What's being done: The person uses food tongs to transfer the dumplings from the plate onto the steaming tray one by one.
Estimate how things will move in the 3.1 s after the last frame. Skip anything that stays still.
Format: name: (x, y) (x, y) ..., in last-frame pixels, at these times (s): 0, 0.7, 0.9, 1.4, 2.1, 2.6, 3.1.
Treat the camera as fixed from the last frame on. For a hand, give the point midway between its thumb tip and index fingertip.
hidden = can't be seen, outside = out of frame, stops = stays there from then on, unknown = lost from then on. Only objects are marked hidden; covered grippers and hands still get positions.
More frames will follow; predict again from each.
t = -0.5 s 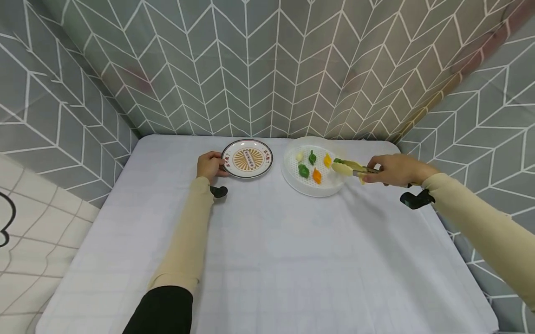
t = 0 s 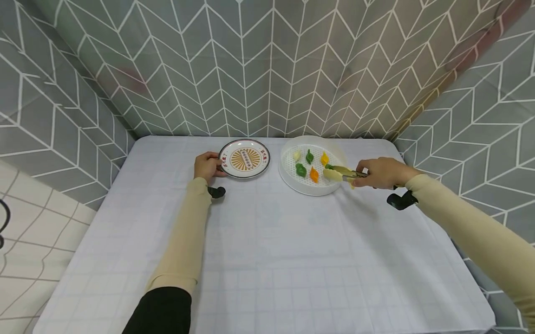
yellow-tipped food tongs: (347, 175) (344, 175) (344, 176) (337, 140) (258, 162) (252, 163) (251, 163)
right hand: (355, 181) (352, 180) (354, 179) (341, 146) (260, 163) (255, 167) (254, 168)

